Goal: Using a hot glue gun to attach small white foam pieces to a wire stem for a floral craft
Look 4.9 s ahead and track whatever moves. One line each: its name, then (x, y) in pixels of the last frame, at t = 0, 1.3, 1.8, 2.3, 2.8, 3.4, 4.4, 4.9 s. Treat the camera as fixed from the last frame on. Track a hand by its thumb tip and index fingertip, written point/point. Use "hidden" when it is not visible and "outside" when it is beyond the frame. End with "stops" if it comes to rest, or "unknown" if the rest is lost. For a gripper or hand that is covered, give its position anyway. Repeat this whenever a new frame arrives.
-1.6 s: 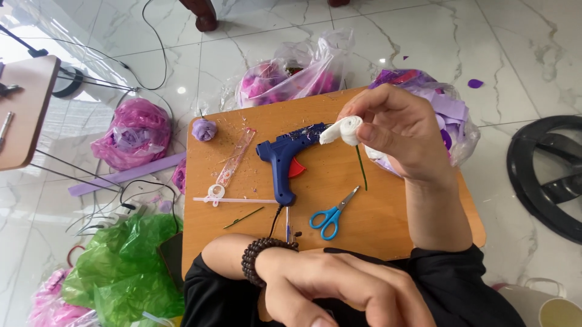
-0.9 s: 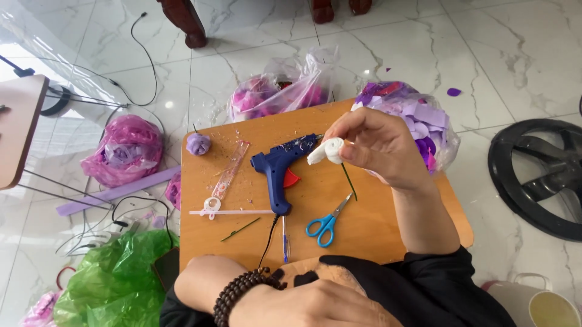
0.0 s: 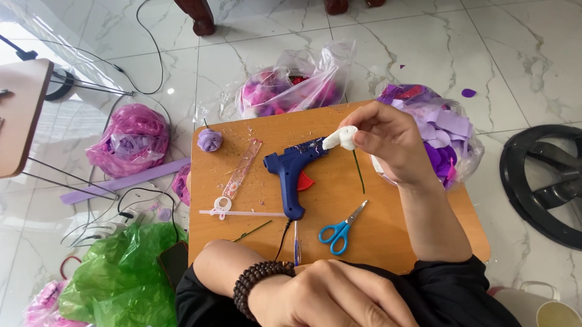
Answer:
white foam flower on wire stem: (346, 138) (430, 154) (362, 129) (344, 131) (350, 142) (350, 148) (348, 119) (307, 111)
left hand: outside outside/(448, 320) (317, 143)/(345, 119) (332, 166)/(338, 118) (349, 179)/(347, 131) (366, 189)/(344, 129) (340, 141)/(333, 103) (297, 112)/(305, 108)
right hand: (354, 140)/(346, 125) (439, 159)/(433, 135) (375, 128)/(367, 116) (349, 132)/(345, 116) (351, 148)/(354, 130) (345, 164)/(344, 132) (340, 126)/(345, 105) (341, 130)/(342, 100)

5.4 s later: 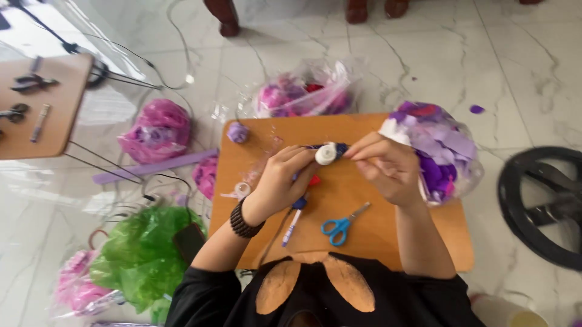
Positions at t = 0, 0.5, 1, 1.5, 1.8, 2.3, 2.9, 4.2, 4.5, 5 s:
white foam flower on wire stem: (326, 155) (366, 185) (348, 177) (348, 178) (345, 180) (364, 168) (372, 160) stops
blue hot glue gun: (303, 186) (303, 186) (303, 186) (303, 186) (303, 186) (308, 161) (287, 175) (302, 190) (309, 190) (309, 191)
left hand: (319, 164)/(323, 161) (355, 184)/(363, 185) (341, 185)/(344, 183) (333, 179)/(334, 180) (336, 181)/(335, 183) (310, 179)/(293, 186) (296, 209)/(307, 185) (308, 223)/(320, 203) (322, 224)/(330, 208) (321, 221)/(324, 219)
right hand: (355, 161)/(356, 161) (389, 182)/(386, 186) (350, 186)/(352, 166) (345, 186)/(346, 174) (342, 187)/(346, 173) (364, 172)/(371, 164) (375, 161)/(381, 159) (365, 163)/(375, 159) stops

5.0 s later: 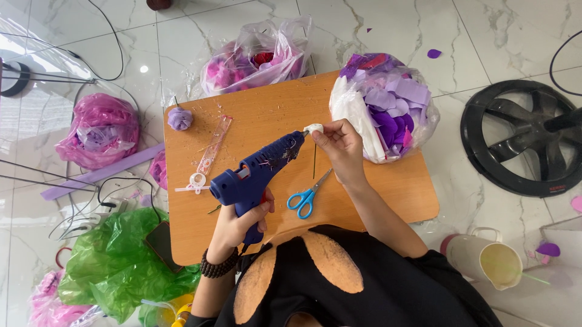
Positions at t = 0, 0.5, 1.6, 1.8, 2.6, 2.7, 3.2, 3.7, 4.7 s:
white foam flower on wire stem: (315, 131) (316, 131) (310, 140) (304, 144) (302, 152) (303, 153) (301, 154) (292, 170) (286, 168)
blue hot glue gun: (254, 175) (254, 176) (256, 142) stops
left hand: (270, 205)/(274, 201) (272, 208)/(275, 204) (251, 156)/(250, 156) (260, 174)/(245, 155) (309, 200)/(301, 153) (301, 204)/(294, 152) (306, 199)/(296, 155) (278, 202)/(286, 166) (277, 188)/(265, 159)
right hand: (312, 132)/(321, 129) (312, 133)/(321, 130) (315, 140)/(316, 135) (310, 142)/(311, 138) (307, 154)/(308, 147) (307, 154)/(306, 147) (304, 157)/(303, 145) (281, 184)/(286, 164) (283, 176)/(280, 160)

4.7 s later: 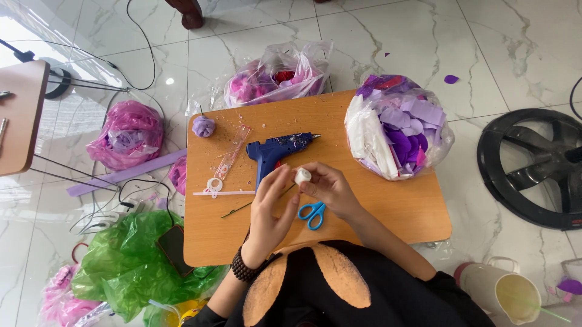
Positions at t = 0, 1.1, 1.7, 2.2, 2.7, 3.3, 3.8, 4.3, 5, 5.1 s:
white foam flower on wire stem: (303, 176) (306, 186) (302, 189) (285, 169) (328, 140) (306, 140) (305, 164) (322, 164) (325, 132) (321, 119)
blue hot glue gun: (272, 152) (272, 152) (272, 152) (272, 152) (272, 152) (272, 152) (272, 152) (275, 154) (228, 143) (227, 140)
left hand: (294, 194)/(285, 165) (297, 200)/(306, 204) (296, 205)/(303, 204) (281, 186)/(291, 184) (322, 157)/(328, 154) (311, 163)/(315, 159) (253, 181)/(248, 178) (278, 172)/(260, 179) (244, 170)/(253, 149) (241, 169)/(250, 150)
right hand: (299, 184)/(297, 169) (301, 193)/(294, 180) (297, 194)/(285, 185) (334, 153)/(337, 168) (330, 154)/(323, 134) (310, 142)/(305, 138) (310, 164)/(306, 163) (325, 164)/(320, 162) (330, 132)/(325, 124) (325, 120)/(321, 112)

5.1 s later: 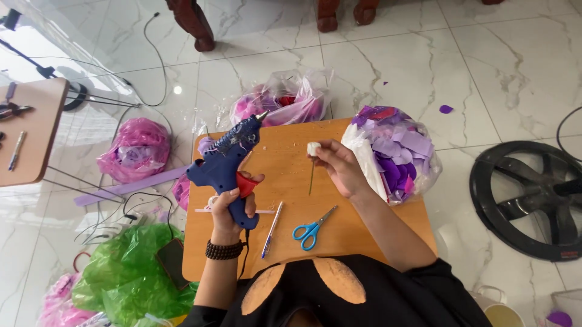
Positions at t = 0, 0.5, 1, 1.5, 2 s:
white foam flower on wire stem: (314, 150) (291, 126) (259, 158) (262, 159) (284, 141)
blue hot glue gun: (226, 164) (222, 167) (216, 156) (229, 150) (224, 163)
left hand: (237, 193)/(248, 175) (237, 194)/(242, 177) (244, 160)/(241, 151) (255, 160)/(249, 153) (252, 176)/(249, 160)
right hand: (317, 150)/(314, 143) (296, 128)/(292, 122) (258, 164)/(259, 153) (259, 165)/(262, 154) (290, 142)/(291, 137)

